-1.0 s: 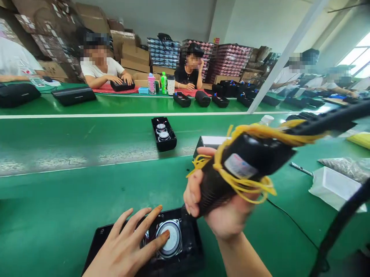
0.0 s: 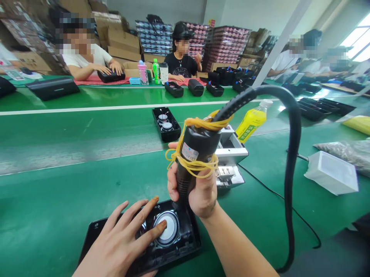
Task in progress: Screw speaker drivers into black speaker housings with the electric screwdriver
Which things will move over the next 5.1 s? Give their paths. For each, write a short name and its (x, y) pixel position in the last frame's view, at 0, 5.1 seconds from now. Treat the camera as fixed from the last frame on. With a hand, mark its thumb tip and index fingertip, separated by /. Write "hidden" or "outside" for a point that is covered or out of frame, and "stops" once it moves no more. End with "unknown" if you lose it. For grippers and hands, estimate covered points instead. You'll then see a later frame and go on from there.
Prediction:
black electric screwdriver with yellow cord wrap: (192, 160) (278, 178)
black speaker housing with two drivers: (142, 240) (157, 239)
left hand: (144, 255)/(164, 225) (165, 242)/(166, 247)

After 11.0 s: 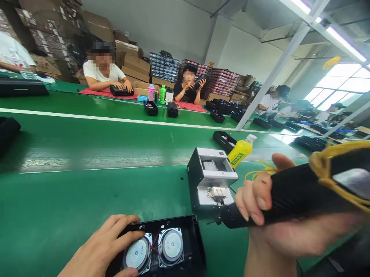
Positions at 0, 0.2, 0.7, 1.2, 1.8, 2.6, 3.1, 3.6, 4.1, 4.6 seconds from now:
black electric screwdriver with yellow cord wrap: (301, 192) (259, 199) (170, 185) (163, 188) (159, 192) (198, 183) (289, 171) (278, 173) (294, 193) (154, 195)

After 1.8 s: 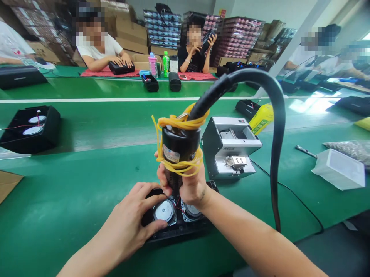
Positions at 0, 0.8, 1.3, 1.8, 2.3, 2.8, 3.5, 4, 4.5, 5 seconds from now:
black electric screwdriver with yellow cord wrap: (178, 158) (228, 140) (359, 118) (335, 124) outside (177, 148) (164, 157) (147, 172) (149, 175) (148, 179)
black speaker housing with two drivers: (178, 213) (178, 214) (180, 213) (182, 212) (184, 211) (182, 213) (184, 214) stops
right hand: (186, 169)/(164, 168) (260, 151)/(200, 139) outside/(319, 107) outside/(293, 119) unknown

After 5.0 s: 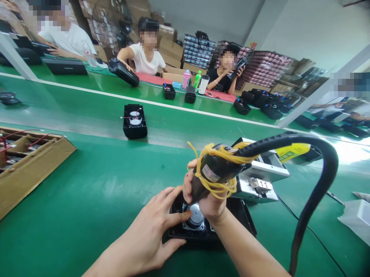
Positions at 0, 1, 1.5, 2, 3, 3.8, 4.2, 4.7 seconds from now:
black electric screwdriver with yellow cord wrap: (208, 175) outside outside outside (344, 229) (329, 222) (334, 234) (333, 240)
black speaker housing with two drivers: (207, 219) (203, 215) (199, 212) (201, 213) (209, 219) stops
left hand: (176, 238)/(192, 214) (192, 214)/(216, 214) (198, 222)/(211, 213) (196, 217)/(214, 214) (203, 238)/(224, 219) (208, 241)/(225, 219) (216, 243)/(224, 218) (215, 244)/(224, 219)
right hand: (225, 183)/(192, 166) outside/(356, 161) outside/(343, 157) outside/(352, 160) outside/(317, 198) (369, 231)/(302, 198) (361, 240)/(302, 213) (341, 231)/(304, 216)

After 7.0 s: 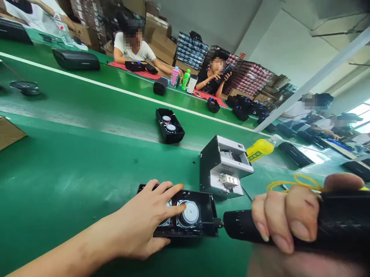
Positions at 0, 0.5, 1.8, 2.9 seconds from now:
black electric screwdriver with yellow cord wrap: (286, 191) (244, 210) (238, 210) hidden

